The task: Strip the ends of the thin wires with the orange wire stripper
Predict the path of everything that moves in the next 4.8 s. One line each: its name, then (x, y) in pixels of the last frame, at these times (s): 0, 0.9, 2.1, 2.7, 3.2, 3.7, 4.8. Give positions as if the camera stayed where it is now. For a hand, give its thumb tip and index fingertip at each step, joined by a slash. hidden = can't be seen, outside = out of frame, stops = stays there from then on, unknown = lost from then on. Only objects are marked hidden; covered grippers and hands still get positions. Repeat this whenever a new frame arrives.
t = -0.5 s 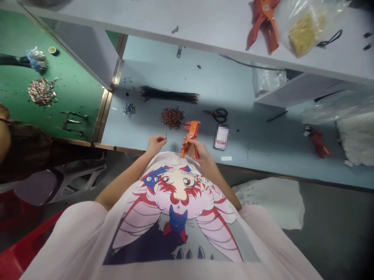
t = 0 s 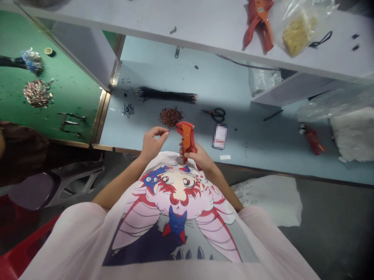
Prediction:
right hand: (184, 155)/(181, 145) (183, 156)/(178, 152) (184, 155)/(182, 157) (182, 155)/(186, 159) (187, 150)/(184, 145) (184, 154)/(182, 144) (185, 156)/(178, 151)

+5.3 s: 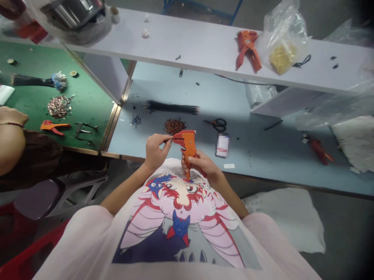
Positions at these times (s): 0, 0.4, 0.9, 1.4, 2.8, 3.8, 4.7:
orange wire stripper: (189, 147) (188, 147) (187, 146) (194, 132) (181, 142) (174, 139) (152, 141)
short thin black wire: (174, 138) (172, 139) (171, 140) (174, 144) (149, 144) (152, 135) (147, 140)
left hand: (171, 140)/(173, 140) (170, 141)/(172, 141) (169, 142)/(170, 141) (170, 145)/(172, 145) (151, 146)/(150, 146) (150, 139)/(153, 137) (144, 143)/(148, 144)
right hand: (187, 159)/(184, 158) (185, 160)/(186, 160) (187, 155)/(184, 156) (182, 145)/(184, 140) (180, 150)/(178, 144) (177, 155)/(168, 144) (155, 158)/(146, 151)

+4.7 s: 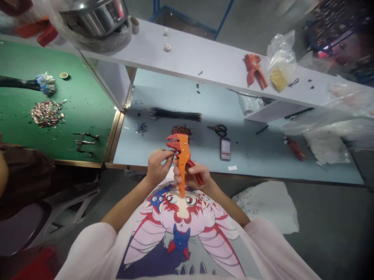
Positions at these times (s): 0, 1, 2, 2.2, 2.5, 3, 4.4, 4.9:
orange wire stripper: (183, 154) (186, 150) (190, 145) (191, 140) (191, 138) (193, 137) (189, 153) (189, 153)
short thin black wire: (175, 152) (178, 151) (178, 147) (172, 146) (177, 153) (178, 156) (172, 146) (171, 145)
left hand: (172, 156)/(175, 156) (176, 154)/(179, 155) (175, 150)/(177, 151) (172, 148)/(172, 148) (175, 152)/(174, 155) (175, 156)/(175, 158) (166, 149)/(168, 151) (166, 148)/(167, 148)
right hand: (190, 171)/(177, 164) (190, 165)/(182, 163) (189, 154)/(186, 158) (189, 150)/(184, 149) (180, 152)/(182, 146) (182, 150)/(184, 146) (189, 170)/(184, 163) (187, 167)/(186, 166)

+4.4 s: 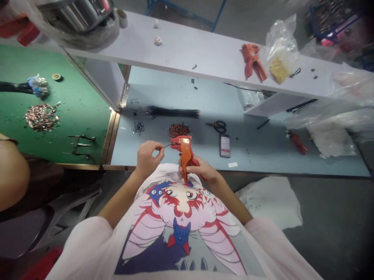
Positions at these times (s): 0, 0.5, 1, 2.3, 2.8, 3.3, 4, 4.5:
orange wire stripper: (185, 152) (186, 152) (185, 150) (184, 152) (184, 152) (182, 152) (180, 150) (183, 137)
short thin black wire: (167, 145) (166, 145) (163, 144) (166, 146) (166, 146) (165, 148) (160, 155) (167, 130)
left hand: (162, 149)/(163, 150) (162, 148)/(163, 147) (159, 148)/(159, 150) (162, 149)/(163, 150) (163, 149)/(164, 149) (163, 149)/(163, 150) (161, 155)/(161, 157) (168, 131)/(167, 132)
right hand: (186, 170)/(181, 163) (183, 168)/(183, 165) (185, 163)/(181, 161) (182, 169)/(179, 167) (182, 171)/(181, 167) (183, 166)/(182, 165) (179, 160)/(180, 155) (180, 144)/(179, 141)

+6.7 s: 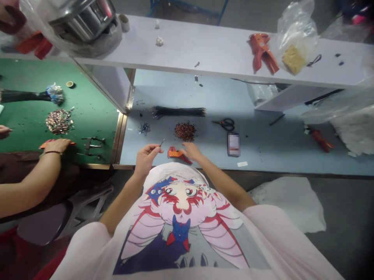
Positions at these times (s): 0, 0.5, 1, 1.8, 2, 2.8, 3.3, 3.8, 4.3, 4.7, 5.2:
orange wire stripper: (178, 155) (180, 150) (193, 143) (186, 158) (187, 159) (190, 162) (192, 158) (192, 149) (186, 142) (195, 132) (192, 130)
short thin black wire: (162, 142) (164, 144) (177, 157) (169, 145) (171, 146) (171, 149) (170, 145) (168, 146) (174, 154) (162, 153) (160, 149)
left hand: (160, 147)/(159, 147) (164, 147)/(163, 146) (172, 159)/(173, 160) (164, 148)/(166, 146) (165, 149)/(167, 148) (168, 151)/(169, 150) (168, 148)/(169, 147) (165, 149)/(167, 149) (172, 156)/(172, 157) (159, 155)/(160, 157) (162, 151)/(160, 149)
right hand: (181, 151)/(182, 145) (184, 158)/(184, 156) (182, 156)/(183, 149) (193, 169)/(183, 165) (194, 170)/(183, 166) (194, 171)/(186, 170) (189, 165)/(189, 167) (186, 159)/(185, 154) (178, 154)/(181, 148) (188, 143)/(190, 140) (189, 140)/(191, 136)

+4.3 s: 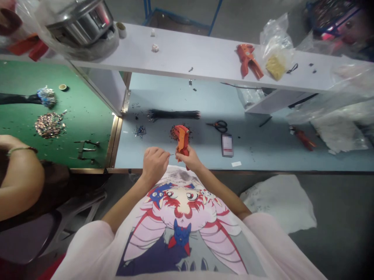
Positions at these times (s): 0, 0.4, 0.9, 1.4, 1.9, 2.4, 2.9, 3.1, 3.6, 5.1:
orange wire stripper: (183, 141) (191, 133) (190, 132) (186, 143) (183, 147) (182, 150) (181, 150) (180, 150) (180, 151) (187, 153)
short thin black wire: (171, 155) (159, 154) (157, 150) (166, 140) (163, 139) (166, 141) (166, 144) (166, 145) (163, 145) (167, 149)
left hand: (169, 157)/(169, 157) (156, 156)/(157, 158) (159, 152)/(157, 151) (165, 144)/(164, 143) (162, 142)/(162, 142) (164, 143)/(164, 144) (166, 145)/(166, 146) (168, 146)/(168, 147) (170, 146)/(169, 146) (164, 151)/(165, 151)
right hand: (175, 154)/(178, 149) (184, 144)/(186, 141) (185, 141)/(187, 138) (182, 152)/(183, 147) (185, 155)/(177, 156) (184, 155)/(175, 158) (184, 155)/(174, 160) (183, 155)/(174, 162) (187, 158)/(174, 163) (188, 173)/(184, 170)

